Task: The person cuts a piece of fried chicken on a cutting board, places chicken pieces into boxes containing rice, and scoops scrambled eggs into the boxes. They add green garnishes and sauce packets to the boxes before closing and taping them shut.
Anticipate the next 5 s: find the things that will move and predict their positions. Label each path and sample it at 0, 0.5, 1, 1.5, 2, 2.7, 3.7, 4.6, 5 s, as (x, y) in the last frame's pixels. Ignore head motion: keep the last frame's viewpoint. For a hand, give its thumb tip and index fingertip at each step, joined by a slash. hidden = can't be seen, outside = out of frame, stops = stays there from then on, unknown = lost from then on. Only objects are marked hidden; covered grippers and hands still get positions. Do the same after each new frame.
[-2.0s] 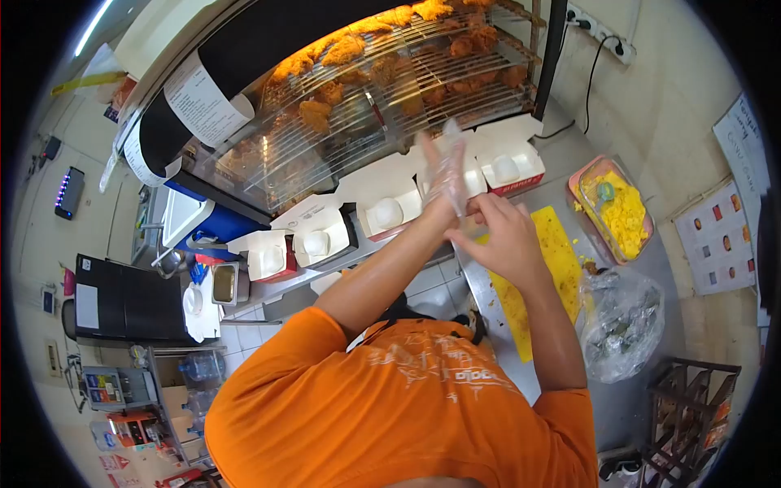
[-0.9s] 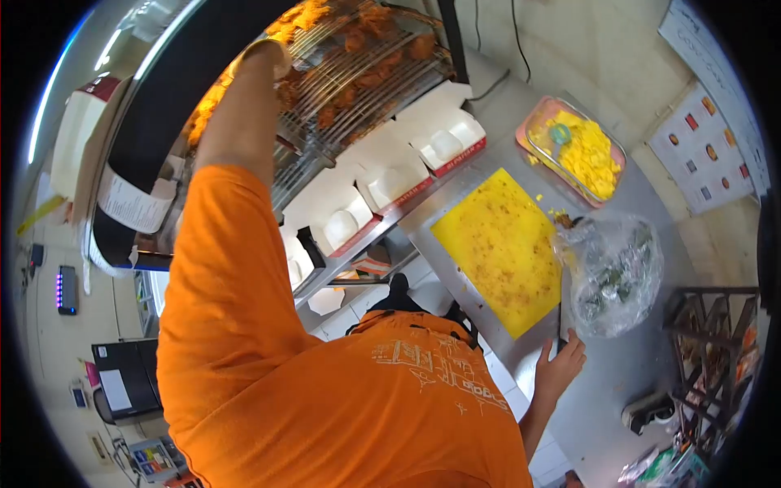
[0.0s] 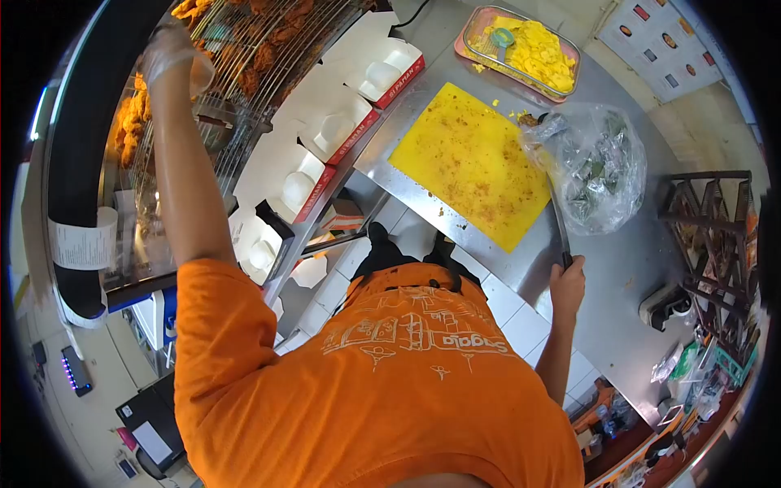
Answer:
knife with wooden handle: (561, 232) (525, 195) (487, 184) (494, 185) (506, 178) (478, 187) (539, 204) (534, 207) (532, 208)
flat fried chicken fillet: (165, 34) (477, 156) (479, 166) (483, 167) (480, 170) (480, 164) (477, 160) (263, 240) (259, 235)
left hand: (173, 26)/(166, 36) (464, 180)/(473, 163) (455, 179)/(479, 146) (464, 169)/(486, 144) (477, 161)/(502, 144) (446, 170)/(471, 145) (471, 189)/(492, 172) (278, 232)/(256, 223) (289, 91)/(281, 67)
right hand: (559, 261)/(570, 263) (528, 234)/(535, 241) (491, 206)/(508, 214) (501, 202)/(515, 209) (507, 195)/(522, 203) (478, 207)/(494, 215) (538, 234)/(549, 232) (471, 191)/(468, 175) (505, 231)/(504, 225)

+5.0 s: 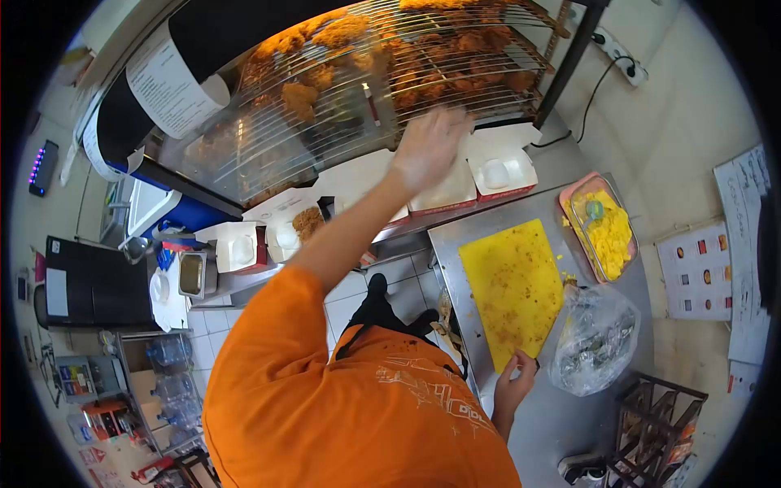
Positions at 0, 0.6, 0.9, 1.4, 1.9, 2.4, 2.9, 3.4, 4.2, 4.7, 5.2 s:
fried chicken drumstick: hidden hidden (497, 35) (517, 173) (520, 166) stops
dark fried chicken piece: hidden hidden hidden (497, 162) (456, 190) stops
fried chicken thigh: hidden hidden hidden hidden hidden (523, 79) (523, 79) (508, 76) (419, 188) (400, 194) (383, 199)
left hand: (454, 146)/(465, 123) (521, 47)/(488, 23) (491, 43)/(494, 25) (511, 173)/(519, 158) (486, 163)/(488, 143) (497, 38)/(493, 29) (508, 42)/(506, 36) (526, 88)/(514, 81) (419, 196)/(417, 177) (486, 128)/(489, 113) (509, 99)/(514, 82)
right hand: (515, 358)/(517, 354) (514, 398)/(513, 397) (505, 396)/(505, 396) (517, 383)/(517, 380) (512, 381)/(511, 379) (496, 391)/(495, 390) (501, 382)/(500, 380) (499, 385)/(498, 382) (508, 355)/(508, 352) (504, 361)/(504, 358) (500, 387)/(500, 385)

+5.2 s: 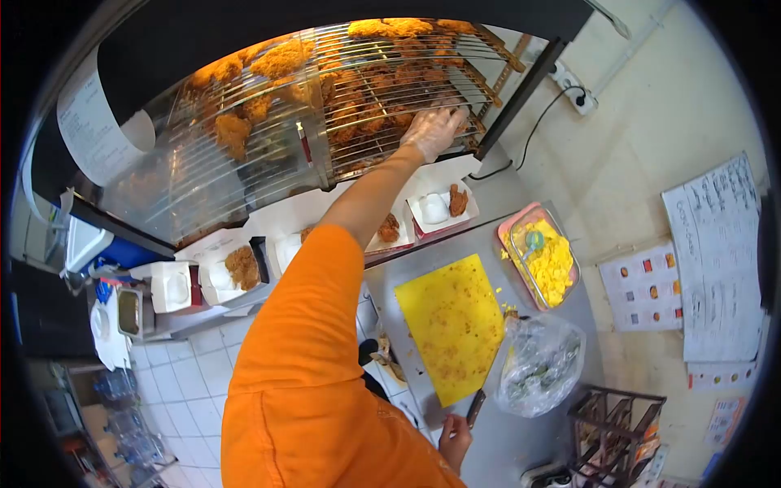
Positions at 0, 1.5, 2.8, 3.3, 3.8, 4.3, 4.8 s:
fried chicken thigh: (309, 233) (309, 233) (309, 233) (309, 233) (337, 306) (510, 444) (519, 465)
small fried chicken piece: (445, 120) (190, 293) stops
red and white rice box: (290, 244) (290, 244) (290, 244) (311, 243) (317, 304) (500, 430) (516, 452)
white paper receipt: hidden hidden (512, 458) (482, 467) (482, 466) (481, 485) outside
left hand: (452, 135)/(459, 117) (182, 288)/(176, 282) (279, 261)/(275, 267) (285, 263)/(278, 258) (263, 295)/(268, 281) (494, 417)/(497, 406) (513, 467)/(522, 465)
right hand: (448, 420)/(448, 418) (299, 374)/(304, 371) (509, 455)/(516, 456) (482, 462)/(495, 459) (483, 463)/(495, 457) (463, 473)/(480, 470) (467, 479)/(479, 475)

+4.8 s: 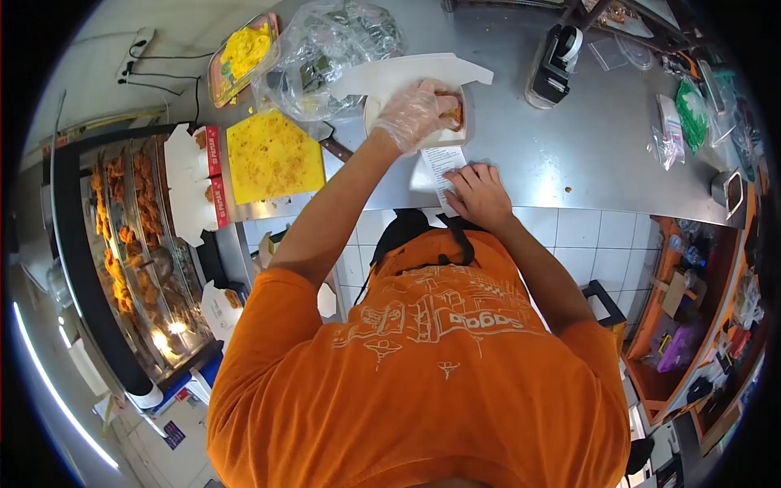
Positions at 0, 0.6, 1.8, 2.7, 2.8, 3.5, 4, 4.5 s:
fried chicken drumstick: (201, 139) (201, 139) (201, 139) (201, 139) (201, 139) (211, 135) (217, 133) (220, 125)
dark fried chicken piece: (210, 193) (210, 193) (210, 193) (210, 193) (207, 193) (164, 199) (119, 168) (118, 171)
fried chicken thigh: (450, 111) (447, 110) (417, 117) hidden hidden hidden hidden (435, 104)
red and white rice box: (195, 151) (195, 151) (195, 151) (195, 151) (210, 151) (213, 148) (214, 146) (216, 136)
left hand: (453, 121)/(458, 105) (439, 126)/(445, 115) (420, 146)/(423, 123) (202, 222)/(199, 224) (207, 203)/(204, 197) (148, 214)/(157, 199) (126, 157)/(115, 157) (170, 185)/(162, 181)
right hand: (449, 193)/(449, 174) (452, 191)/(453, 174) (479, 134)/(497, 106) (191, 140)/(190, 128) (202, 130)/(207, 120) (205, 121)/(211, 115) (217, 119)/(218, 112) (225, 113)/(232, 113)

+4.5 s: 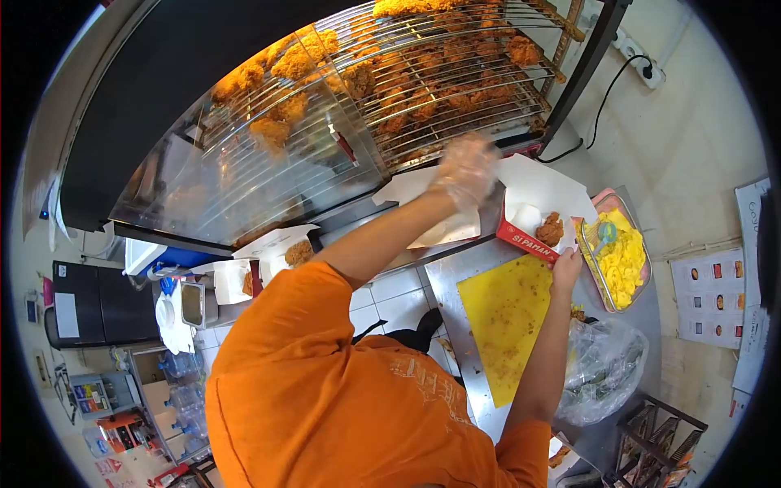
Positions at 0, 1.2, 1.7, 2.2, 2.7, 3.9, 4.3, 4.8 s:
fried chicken drumstick: (550, 229) (550, 296) (558, 315) (535, 473) outside hidden hidden hidden
golden fried chicken piece: hidden (470, 198) (469, 229) (438, 192) (472, 324) (514, 414) stops
red and white rice box: (439, 221) (439, 221) (439, 221) (417, 184) (458, 299) (511, 399) stops
red and white rice box: (537, 222) (537, 283) (543, 299) (525, 448) outside hidden outside outside
teal scoop: (607, 232) (607, 232) (607, 232) (607, 232) (607, 232) (607, 232) (607, 232) (626, 231)
left hand: (492, 174)/(497, 153) (466, 177)/(482, 188) (435, 235)/(423, 206) (382, 199)/(384, 191) (418, 274)/(429, 255) (557, 210)/(553, 209) (589, 217)/(577, 215) (591, 218)/(584, 217)
right hand: (568, 248)/(562, 248) (567, 320)/(567, 308) (572, 342)/(571, 329) outside/(531, 481) outside (657, 310)/(654, 322) (609, 251)/(614, 259) (630, 247)/(630, 251)

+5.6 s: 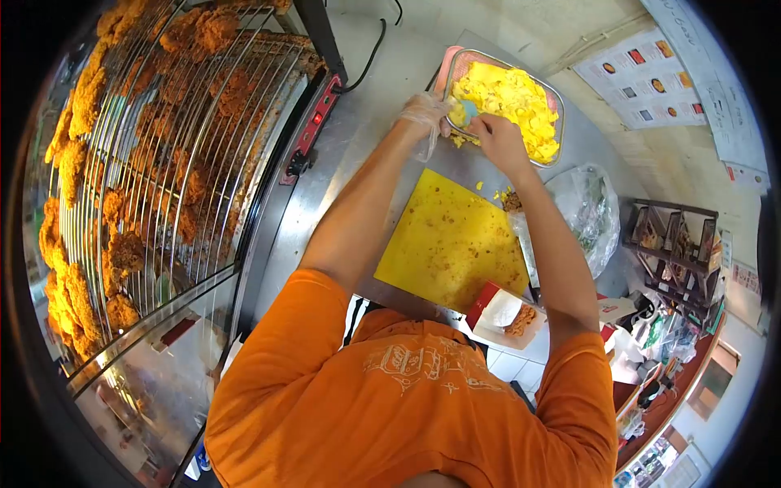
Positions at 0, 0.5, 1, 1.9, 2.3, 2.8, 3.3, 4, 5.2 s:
teal scoop: (464, 113) (600, 140) (578, 340) (526, 89) (469, 102) (470, 121) (491, 103) (679, 322) (622, 220)
portion of scrambled egg: (458, 113) (608, 134) (571, 330) hidden hidden hidden hidden (615, 372) hidden
portion of scrambled egg: hidden hidden hidden hidden hidden (465, 118) (491, 96) (686, 319) hidden
left hand: (458, 101)/(454, 106) (446, 110)/(444, 130) (541, 272)/(584, 256) (453, 112)/(442, 95) (455, 108)/(455, 101) (455, 101)/(457, 107) (479, 85)/(467, 86) (440, 143)/(440, 128) (491, 153)/(495, 142)
right hand: (475, 122)/(473, 126) (615, 178)/(597, 170) (563, 363)/(574, 354) (535, 117)/(534, 114) (474, 126)/(476, 126) (485, 116)/(478, 125) (515, 113)/(498, 117) (675, 351)/(670, 334) (632, 268)/(625, 246)

